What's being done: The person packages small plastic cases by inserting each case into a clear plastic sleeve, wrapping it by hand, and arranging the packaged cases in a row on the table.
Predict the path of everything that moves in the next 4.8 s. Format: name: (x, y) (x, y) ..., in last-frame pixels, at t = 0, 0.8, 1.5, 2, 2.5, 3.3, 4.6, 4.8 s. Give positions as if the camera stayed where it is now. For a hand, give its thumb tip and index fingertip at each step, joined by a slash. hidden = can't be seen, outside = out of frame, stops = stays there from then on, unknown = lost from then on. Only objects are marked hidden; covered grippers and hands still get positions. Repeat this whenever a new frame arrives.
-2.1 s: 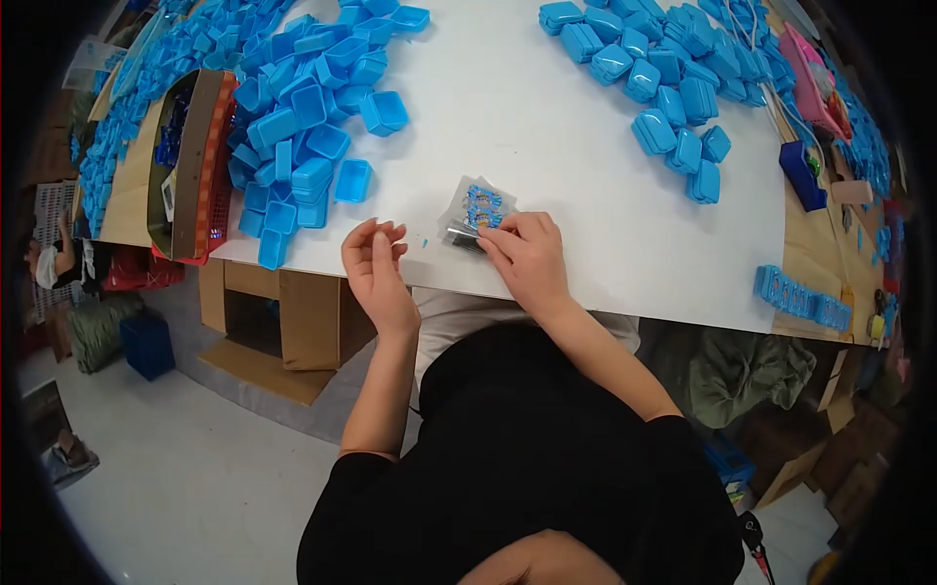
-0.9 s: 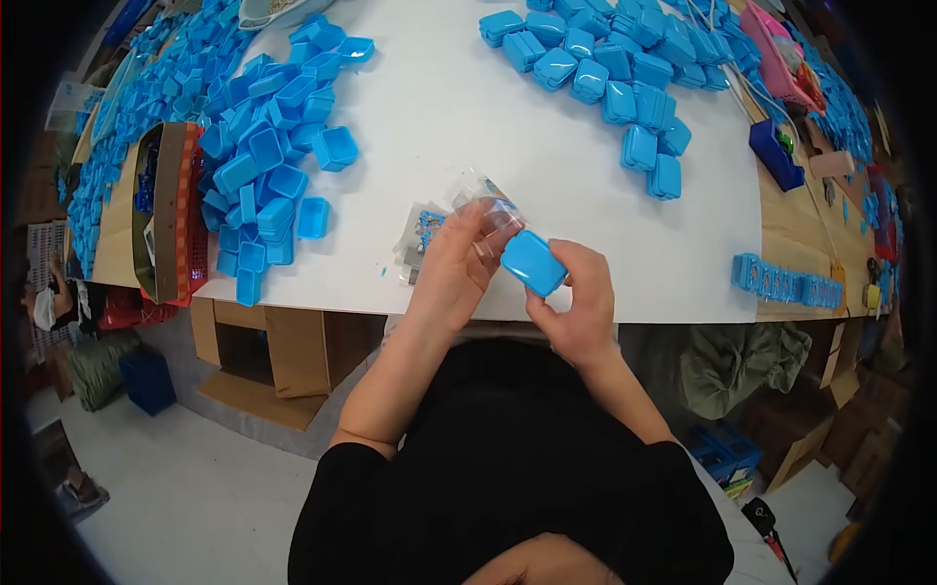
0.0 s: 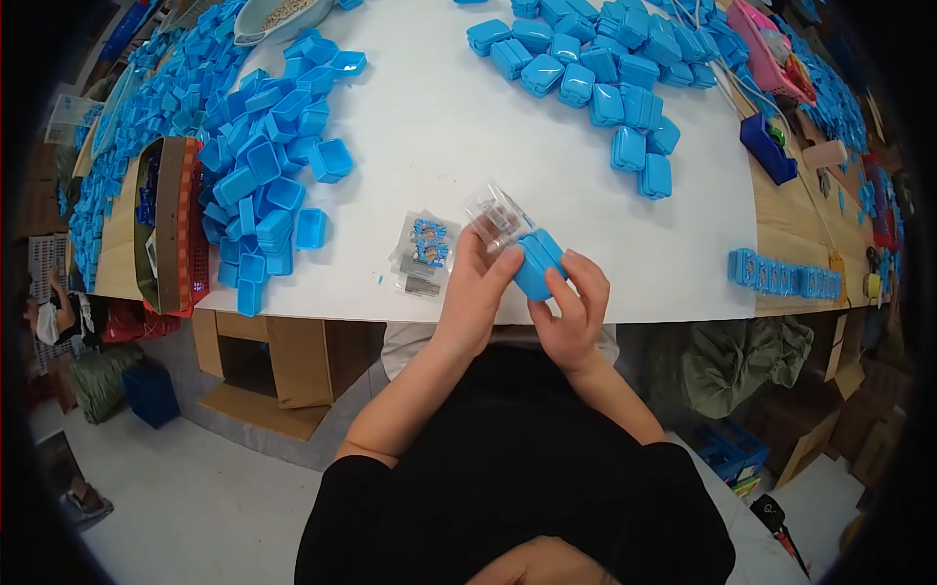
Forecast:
blue plastic case: (539, 263) (527, 264) (522, 265) (546, 255) (541, 264) (759, 264) (742, 267) (742, 267)
clear printed plastic sleeve: (499, 218) (498, 248) (503, 252) (543, 253) (539, 262) (761, 264) (742, 267) (742, 267)
clear printed plastic sleeve: hidden hidden hidden hidden hidden hidden (420, 251) (440, 248)
left hand: (515, 256)/(508, 227) (533, 281)/(505, 221) (526, 280)/(496, 209) (538, 277)/(518, 219) (547, 282)/(528, 224) (585, 288)/(580, 238) (383, 278)/(381, 260) (423, 259)/(426, 238)
right hand: (531, 289)/(545, 273) (532, 292)/(549, 262) (539, 300)/(561, 249) (566, 296)/(581, 270) (557, 298)/(573, 269) (747, 273)/(776, 270) (445, 269)/(439, 261) (474, 254)/(469, 247)

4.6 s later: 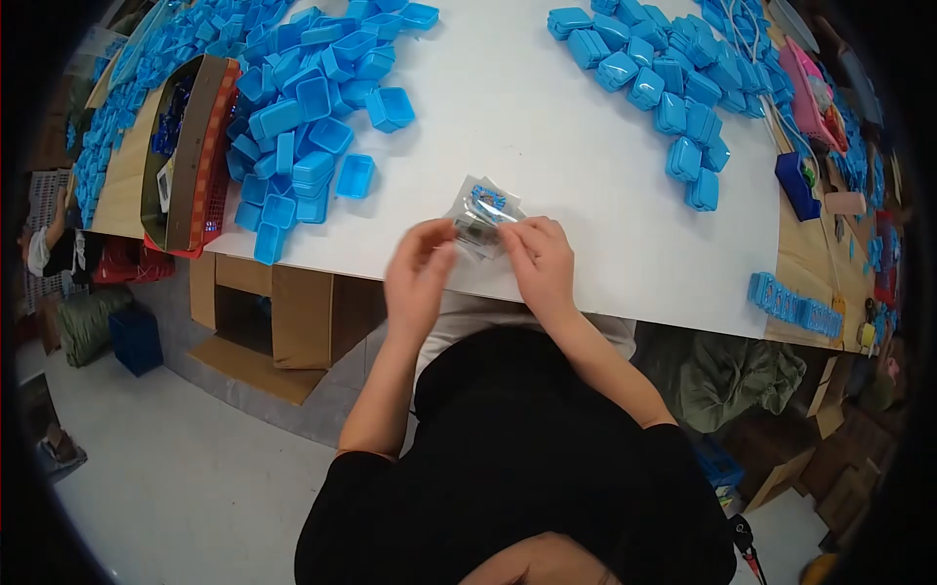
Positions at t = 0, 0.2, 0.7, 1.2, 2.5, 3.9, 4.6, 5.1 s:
blue plastic case: (684, 158) (684, 158) (684, 158) (684, 158) (639, 257) (617, 257) (600, 255) (607, 255)
clear printed plastic sleeve: (482, 218) (512, 218) (529, 229) (540, 212) (581, 193) (605, 214) (594, 238) (614, 249)
left hand: (442, 239)/(442, 220) (493, 226)/(496, 206) (526, 223)/(521, 212) (540, 216)/(534, 204) (559, 211)/(554, 193) (612, 257)/(593, 214) (624, 271)/(575, 185) (626, 281)/(610, 206)
right hand: (505, 241)/(501, 232) (549, 230)/(546, 222) (613, 230)/(615, 228) (664, 218)/(698, 204) (634, 288)/(662, 237) (613, 272)/(657, 271) (606, 290)/(646, 245) (624, 288)/(637, 247)

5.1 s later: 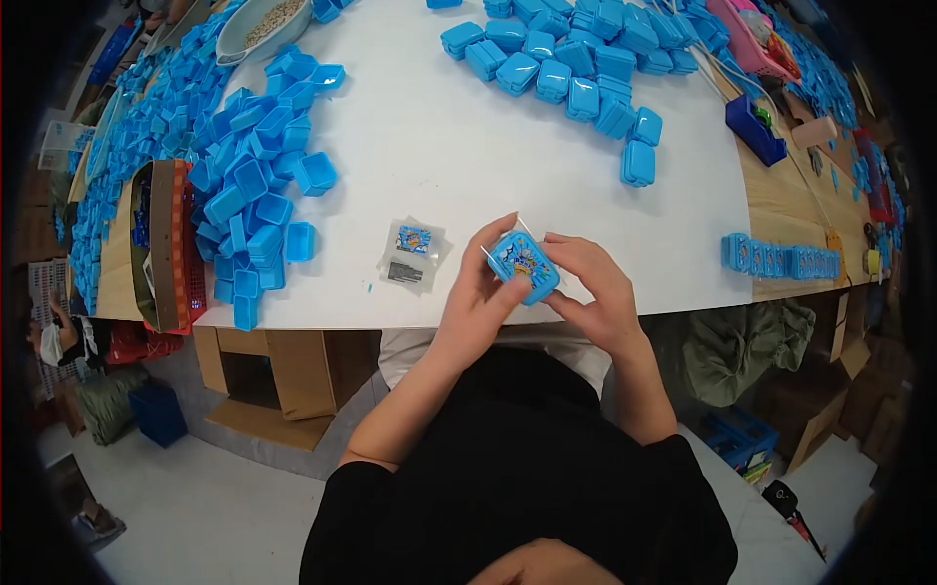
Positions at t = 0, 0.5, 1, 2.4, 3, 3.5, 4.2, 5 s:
blue plastic case: (523, 266) (515, 249) (792, 262) hidden hidden hidden hidden hidden
blue plastic case: (637, 162) (637, 162) (637, 162) (637, 184) (540, 275) (549, 278) (541, 266) (540, 273)
clear printed plastic sleeve: (520, 260) (514, 248) (788, 262) hidden hidden hidden hidden hidden
clear printed plastic sleeve: (513, 253) (513, 253) (513, 253) (503, 224) (508, 234) (529, 230) (521, 253) (519, 251)
left hand: (536, 290)/(508, 219) (522, 260)/(498, 219) (542, 273)/(530, 225) (482, 224)/(491, 223) (464, 219)/(489, 212) (530, 260)/(517, 215) (543, 279)/(511, 209) (538, 284)/(507, 219)
right hand: (544, 296)/(541, 253) (541, 290)/(547, 241) (777, 276)/(799, 269) (625, 198)/(655, 178) (546, 308)/(547, 256) (537, 298)/(559, 268) (545, 295)/(569, 252) (566, 300)/(575, 246)

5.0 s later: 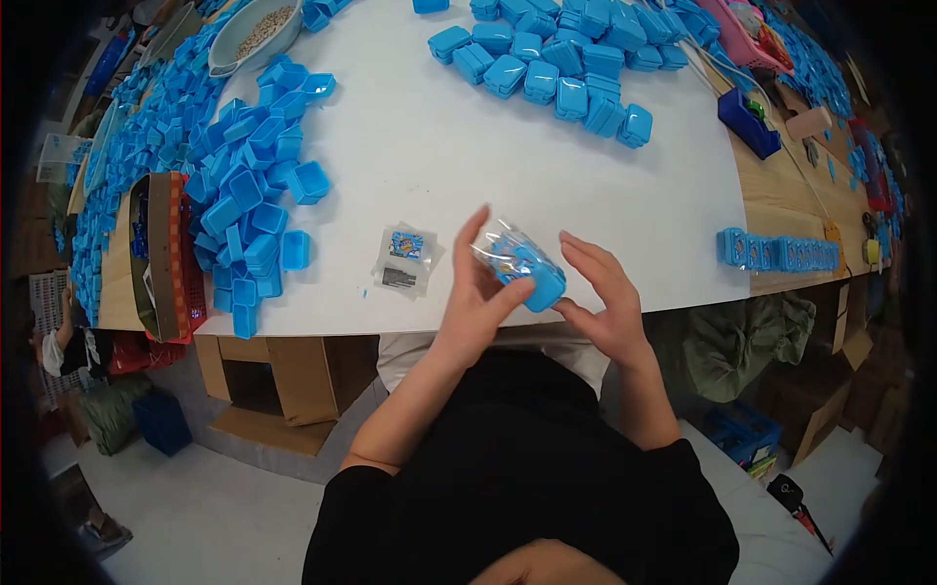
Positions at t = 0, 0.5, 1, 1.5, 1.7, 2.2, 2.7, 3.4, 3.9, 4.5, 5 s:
blue plastic case: (530, 275) (528, 249) (517, 250) (593, 254) (782, 254) hidden hidden hidden hidden hidden hidden
blue plastic case: (603, 118) (603, 118) (603, 118) (603, 118) (603, 118) (603, 118) (603, 118) (600, 223) (522, 265) (537, 269) (533, 269)
clear printed plastic sleeve: (509, 253) (526, 250) (513, 251) (573, 254) (776, 252) hidden hidden hidden hidden hidden hidden
clear printed plastic sleeve: (515, 257) (515, 257) (515, 257) (515, 257) (515, 257) (515, 257) (520, 238) (473, 213) (488, 223) (503, 232) (513, 256)
left hand: (527, 286)/(495, 222) (518, 254)/(508, 219) (500, 252)/(494, 222) (550, 263)/(541, 233) (526, 260)/(514, 214) (496, 265)/(490, 229) (492, 252)/(479, 221) (465, 216)/(471, 213) (490, 244)/(475, 210) (525, 271)/(499, 217) (530, 282)/(499, 215)
right hand: (557, 301)/(564, 247) (567, 286)/(585, 254) (547, 290)/(556, 262) (576, 289)/(599, 250) (760, 268)/(786, 263) (610, 257)/(624, 234) (537, 251)/(536, 239) (591, 254)/(614, 211) (533, 299)/(536, 254) (539, 290)/(565, 267) (536, 299)/(554, 258)

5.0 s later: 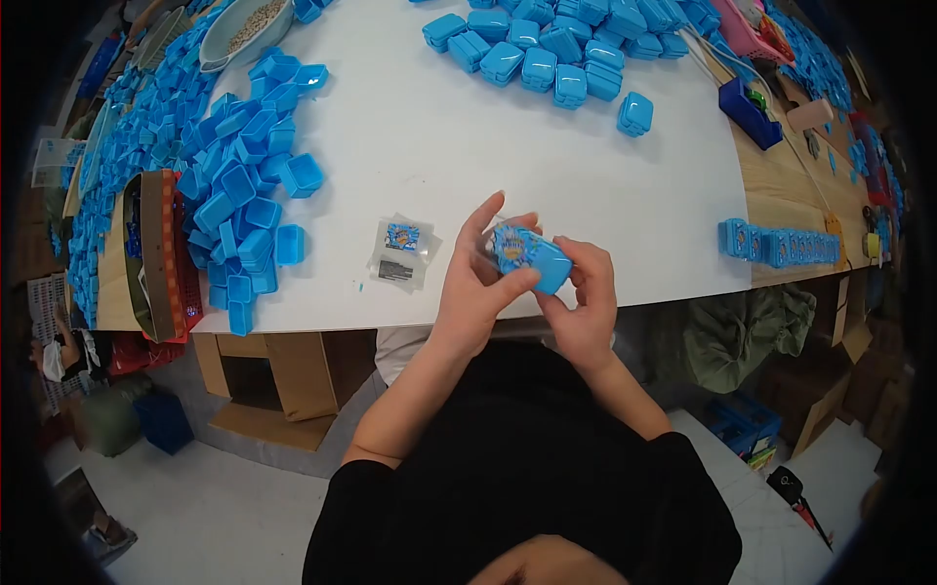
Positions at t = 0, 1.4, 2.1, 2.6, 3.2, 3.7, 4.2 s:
blue plastic case: (533, 260) (771, 242) hidden hidden hidden hidden hidden
blue plastic case: (634, 114) (634, 114) (634, 114) (634, 114) (634, 114) (634, 114) (642, 92)
clear printed plastic sleeve: (512, 247) (775, 243) hidden hidden hidden hidden hidden
clear printed plastic sleeve: (400, 250) (400, 250) (400, 250) (400, 250) (401, 255) (417, 221) (448, 202)
left hand: (531, 275)/(497, 205) (548, 268)/(544, 233) (558, 281)/(562, 250) (414, 282)/(409, 256) (340, 275)/(334, 259) (419, 248)/(415, 226) (447, 206)/(451, 203)
right hand: (536, 292)/(555, 250) (759, 259)/(780, 248) (716, 236)/(730, 231) (748, 218)/(764, 209) (412, 277)/(405, 261) (438, 254)/(426, 230) (639, 108)/(658, 102)

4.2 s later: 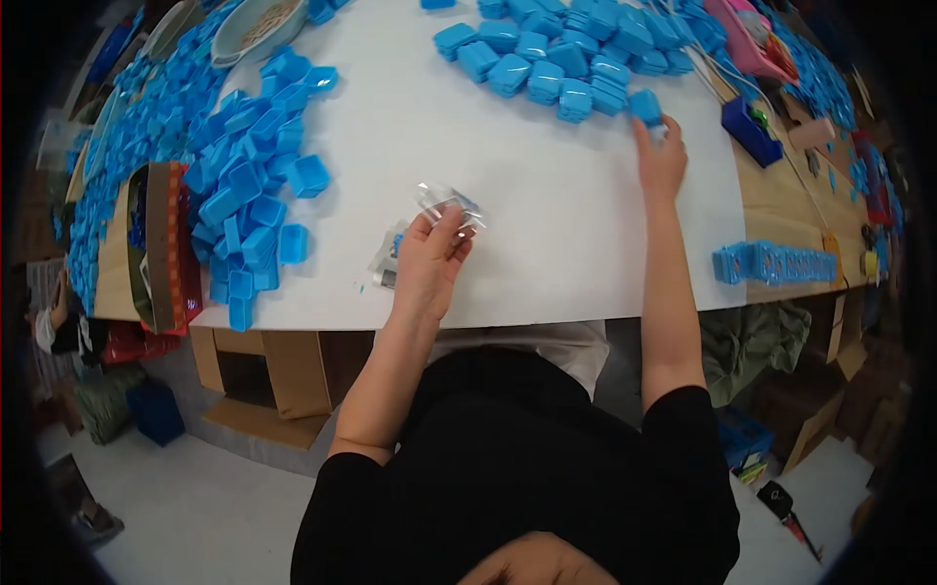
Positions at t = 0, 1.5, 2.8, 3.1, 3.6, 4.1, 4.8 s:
blue plastic case: (728, 263) (728, 263) (728, 263) (728, 263) (728, 263) (728, 263) (754, 266)
blue plastic case: (646, 108) (522, 256) (522, 258) (510, 258) (752, 263) (749, 265) hidden
clear printed plastic sleeve: (451, 209) (506, 226) (519, 254) (510, 258) (752, 263) (749, 265) hidden
left hand: (450, 214)/(454, 210) (508, 271)/(487, 217) (521, 269)/(516, 224) (521, 269)/(505, 227) (544, 286)/(541, 249) (661, 281)/(670, 228) (772, 265)/(761, 235)
right hand: (642, 124)/(661, 118) (525, 289)/(550, 256) (537, 295)/(544, 243) (525, 303)/(536, 253) (742, 280)/(764, 268) (716, 291)/(725, 292) (723, 288)/(727, 293)

